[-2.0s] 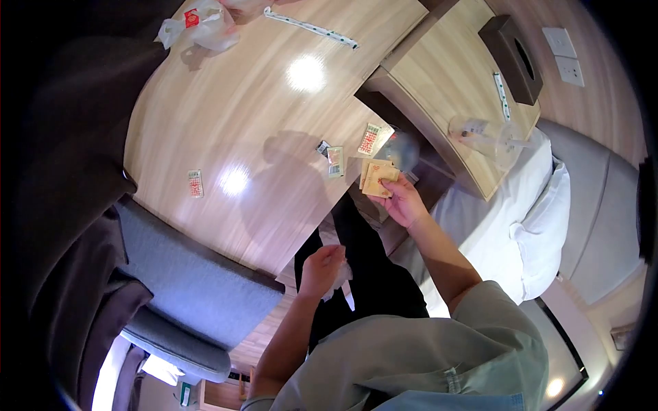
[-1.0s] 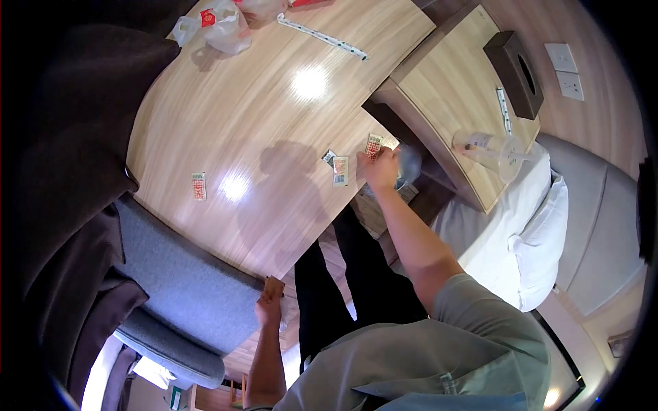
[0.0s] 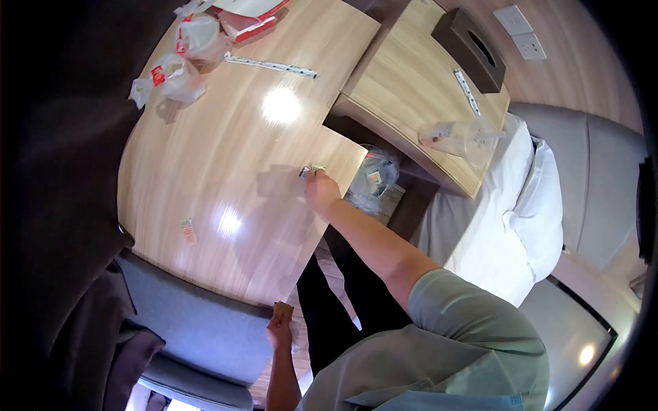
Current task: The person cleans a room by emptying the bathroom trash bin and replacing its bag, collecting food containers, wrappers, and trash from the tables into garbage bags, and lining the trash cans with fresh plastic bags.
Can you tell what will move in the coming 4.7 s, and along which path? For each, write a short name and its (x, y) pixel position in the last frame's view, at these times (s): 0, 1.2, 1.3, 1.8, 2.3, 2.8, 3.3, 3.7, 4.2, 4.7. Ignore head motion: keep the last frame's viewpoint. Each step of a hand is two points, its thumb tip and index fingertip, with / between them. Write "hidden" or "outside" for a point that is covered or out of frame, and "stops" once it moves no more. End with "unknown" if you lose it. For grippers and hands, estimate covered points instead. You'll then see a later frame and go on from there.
yellow paper packets: (283, 311) (289, 304) (290, 304) (287, 298) (294, 288) (299, 290) (287, 302) (289, 307) (280, 324) (277, 326)
crumpled clear plastic: (292, 333) (297, 330) (298, 329) (295, 324) (295, 317) (304, 314) (295, 323) hidden hidden hidden
torn sauce packets: (313, 172) (347, 196) (366, 201) hidden hidden hidden hidden hidden hidden hidden
red-printed sauce packet: (188, 230) (188, 230) (188, 230) (188, 230) (188, 230) (188, 230) (188, 230) (188, 230) (187, 242) (324, 202)
white paper straw wrapper: (467, 91) (467, 91) (467, 91) (467, 91) (471, 92) (488, 192) hidden hidden hidden hidden
left hand: (287, 313)/(282, 310) (295, 307)/(287, 304) (296, 306)/(291, 306) (295, 302)/(286, 300) (303, 293)/(290, 293) (306, 291)/(295, 297) (293, 304)/(287, 307) (293, 311)/(290, 308) (284, 325)/(285, 328) (277, 327)/(279, 327)
right hand: (312, 182)/(313, 179) (343, 191)/(345, 187) (366, 190)/(368, 187) (437, 185)/(439, 186) (474, 106)/(478, 103) (473, 198)/(471, 201) (368, 178)/(369, 173) (384, 173)/(388, 180) (180, 243)/(169, 235) (314, 214)/(316, 215)

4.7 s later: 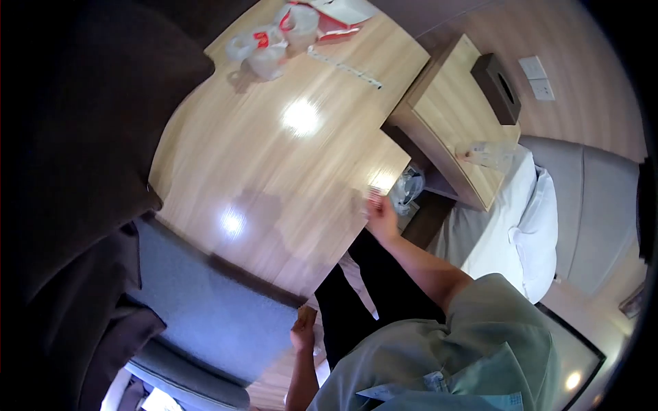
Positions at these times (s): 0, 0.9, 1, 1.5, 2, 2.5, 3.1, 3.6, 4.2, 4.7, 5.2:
yellow paper packets: (306, 314) (327, 299) (325, 302) (323, 298) (306, 301) (308, 297) (308, 302) (318, 301) (320, 311) (311, 303) (312, 304)
cup in white and red plastic bag: (299, 25) (296, 21) (292, 23) (347, 46) (426, 194) (404, 173) (409, 167) stops
cup in white and red plastic bag: (262, 50) (262, 50) (262, 50) (262, 50) (262, 50) (262, 50) (262, 50) (262, 50) (284, 79) (426, 209) (393, 198)
left hand: (308, 315)/(307, 316) (332, 296)/(325, 295) (331, 300)/(324, 297) (330, 297)/(322, 301) (316, 301)/(307, 301) (316, 298)/(305, 300) (314, 305)/(302, 306) (326, 302)/(314, 309) (327, 312)/(318, 315) (321, 307)/(309, 309) (317, 307)/(308, 309)
right hand: (369, 201)/(370, 203) (307, 32)/outside (294, 32)/outside (358, 58)/(367, 17) (422, 205)/(441, 188) (392, 181)/(406, 164) (420, 188)/(428, 175) (305, 82)/(321, 44) (302, 87)/(312, 45) (425, 218)/(448, 203) (396, 207)/(410, 186)

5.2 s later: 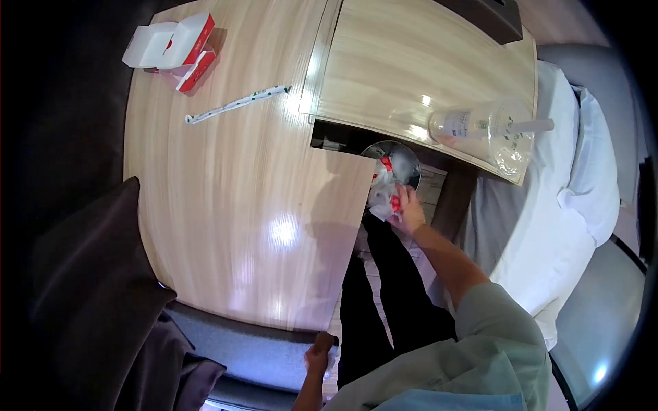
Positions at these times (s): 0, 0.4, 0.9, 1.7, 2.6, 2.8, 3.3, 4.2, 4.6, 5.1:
yellow paper packets: (324, 340) (325, 338) (328, 336) (331, 332) (328, 333) (328, 333) (331, 335) (324, 332) (317, 335) (307, 342)
white paper straw wrapper: (237, 103) (237, 103) (237, 103) (237, 103) (414, 238) (421, 225) (404, 219) (410, 220) stops
cup in white and red plastic bag: (386, 202) (378, 211) (383, 201) (419, 213) stops
round lined trash bin: (393, 173) (393, 173) (393, 173) (393, 173) (393, 173) (393, 173) (393, 173) (392, 186) (414, 197) (414, 197)
left hand: (327, 344)/(323, 344) (327, 340)/(322, 341) (331, 338)/(328, 337) (334, 334)/(330, 334) (336, 335)/(331, 331) (335, 336)/(330, 334) (334, 337)/(330, 335) (328, 335)/(323, 334) (322, 338)/(316, 339) (311, 341)/(310, 335)
right hand: (391, 216)/(401, 183) (381, 217)/(380, 192) (381, 212)/(390, 185) (406, 197)/(409, 180) (417, 247)/(416, 251) (427, 238)/(428, 243) (413, 224)/(410, 223) (417, 193)/(418, 189) (424, 237)/(430, 234) (188, 43)/(180, 33)

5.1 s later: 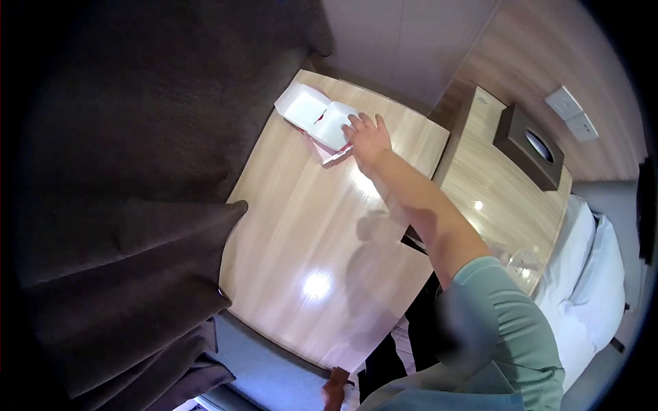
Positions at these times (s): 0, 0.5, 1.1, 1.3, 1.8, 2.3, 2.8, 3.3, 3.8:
yellow paper packets: (339, 376) (348, 370) (330, 351) (337, 357) (332, 400) outside outside outside (423, 410)
crumpled clear plastic: hidden hidden hidden (341, 386) outside outside outside outside outside
red and white takeout boxes: (320, 121) (313, 124) (311, 216) (325, 232) (360, 377) (391, 396) (424, 395) (427, 399) (436, 393)
left hand: (344, 376)/(343, 372) (349, 369)/(350, 365) (333, 354)/(336, 350) (341, 361)/(339, 355) (334, 404)/(334, 393) outside outside outside outside/(429, 409)
right hand: (356, 142)/(351, 129) (341, 152)/(340, 149) (339, 250)/(340, 255) (353, 273)/(349, 275) (396, 405)/(389, 398) (425, 402)/(415, 394) (456, 407)/(458, 387) (448, 409)/(450, 386) (454, 404)/(449, 376)

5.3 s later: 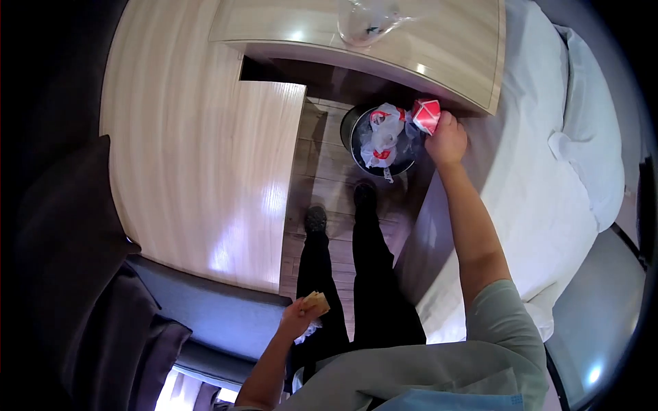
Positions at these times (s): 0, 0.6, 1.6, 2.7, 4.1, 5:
yellow paper packets: (316, 303) (312, 254) outside (203, 304) (376, 367) (437, 363)
crumpled clear plastic: (307, 331) hidden (255, 28) (211, 335) (409, 363) (460, 355)
red and white takeout boxes: (426, 116) (415, 126) (455, 190) (474, 226) (351, 64) (331, 385)
clear plastic cup with straw: (372, 16) (372, 16) outside (215, 273) (361, 342) (428, 334)
left hand: (319, 311)/(316, 301) (309, 260)/(305, 253) outside (201, 312)/(204, 301) (380, 370)/(375, 363) (439, 366)/(435, 359)
right hand: (435, 133)/(445, 120) (413, 131)/(429, 123) (456, 206)/(478, 187) (475, 249)/(507, 221) (380, 70)/(334, 22) (345, 385)/(302, 395)

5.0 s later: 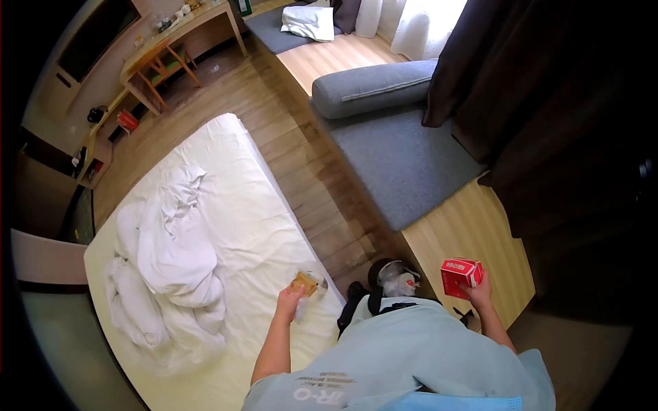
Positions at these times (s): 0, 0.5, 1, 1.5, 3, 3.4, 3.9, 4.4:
yellow paper packets: (303, 284) (289, 305) (288, 287) (260, 236) (213, 93) (206, 80) (196, 80) (194, 54)
crumpled clear plastic: (300, 309) (293, 331) (298, 315) (264, 264) (215, 102) (205, 88) (197, 86) (196, 57)
red and white takeout boxes: (462, 277) (438, 254) (430, 217) (397, 180) (305, 58) (283, 41) (267, 36) (258, 19)
clear plastic cup with straw: (313, 284) (297, 299) (297, 278) (267, 225) (219, 86) (210, 75) (201, 76) (196, 52)
left hand: (304, 286)/(305, 282) (286, 307)/(288, 303) (292, 288)/(289, 287) (259, 237)/(261, 237) (212, 91)/(214, 93) (205, 79)/(208, 80) (196, 79)/(198, 81) (194, 52)/(194, 57)
right hand: (460, 285)/(475, 270) (442, 262)/(449, 243) (434, 225)/(440, 208) (401, 185)/(407, 167) (307, 59)/(315, 50) (284, 42)/(292, 34) (268, 37)/(275, 30) (260, 19)/(265, 15)

